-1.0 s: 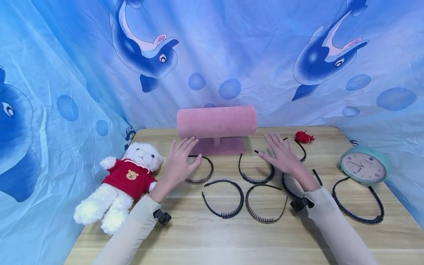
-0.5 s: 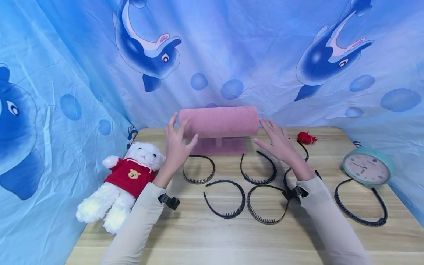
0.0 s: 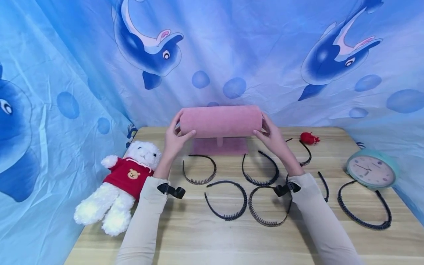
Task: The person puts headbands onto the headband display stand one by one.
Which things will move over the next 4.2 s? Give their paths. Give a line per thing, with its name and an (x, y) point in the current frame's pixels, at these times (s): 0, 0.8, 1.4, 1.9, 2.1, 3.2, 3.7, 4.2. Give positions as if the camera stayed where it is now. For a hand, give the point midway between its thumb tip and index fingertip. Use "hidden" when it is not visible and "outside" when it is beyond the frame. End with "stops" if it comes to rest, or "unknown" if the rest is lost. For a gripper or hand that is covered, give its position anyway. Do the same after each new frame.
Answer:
pink headband display stand: (221, 125) (208, 118) stops
toothed headband with pink beads: (199, 170) (199, 170) (199, 170) (199, 170) (199, 170) (200, 170) (206, 168) (207, 164)
left hand: (184, 120) (173, 112) (170, 106) stops
right hand: (253, 119) (237, 111) (236, 110) (219, 134) (215, 151) (211, 174) (216, 175) (218, 170)

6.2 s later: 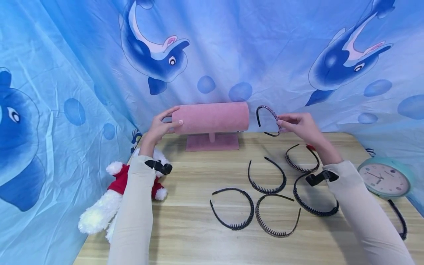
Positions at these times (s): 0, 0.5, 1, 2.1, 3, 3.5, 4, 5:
toothed headband with pink beads: (268, 121) (261, 113) (254, 113) (248, 116) (246, 116) (246, 117) stops
right hand: (275, 120) (266, 111) (257, 109) (246, 110) (244, 112) (242, 110) (241, 112) (241, 116)

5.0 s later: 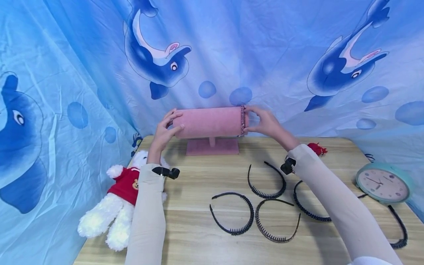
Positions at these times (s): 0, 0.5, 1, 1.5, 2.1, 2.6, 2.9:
toothed headband with pink beads: (242, 121) (236, 121) (226, 122) (216, 122) (202, 123) (193, 123) (189, 124)
right hand: (241, 120) (234, 120) (223, 120) (213, 119) (199, 121) (190, 122) (186, 122)

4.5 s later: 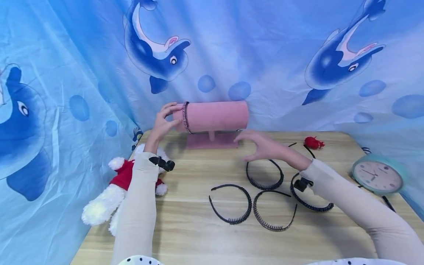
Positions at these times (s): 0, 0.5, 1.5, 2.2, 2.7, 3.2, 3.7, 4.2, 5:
black toothed headband: (264, 174) (264, 174) (262, 168) (261, 167) (262, 159) (261, 153) (263, 143) (266, 135) (259, 119)
right hand: (235, 151) (263, 175) (270, 182) (268, 180) (265, 167) (263, 157) (266, 144) (270, 133) (262, 118)

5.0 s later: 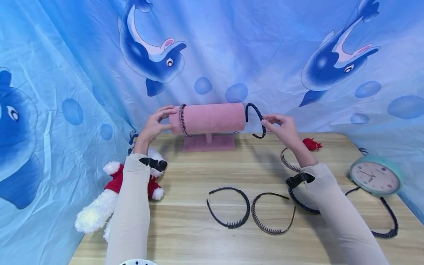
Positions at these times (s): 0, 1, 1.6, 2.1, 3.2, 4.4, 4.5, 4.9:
black toothed headband: (256, 121) (243, 117) (241, 117) (240, 117) (236, 117) (226, 117) (224, 117) (218, 118)
right hand: (259, 119) (242, 114) (240, 115) (239, 116) (236, 119) (225, 115) (223, 115) (217, 115)

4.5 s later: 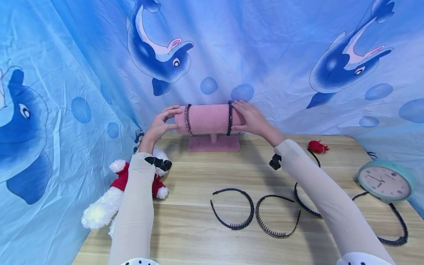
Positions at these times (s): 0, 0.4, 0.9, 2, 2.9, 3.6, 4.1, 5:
black toothed headband: (230, 118) (223, 119) (216, 119) (205, 120) (195, 120) stops
right hand: (229, 115) (222, 116) (215, 115) (204, 115) (193, 117) (198, 126) (216, 165) (247, 206)

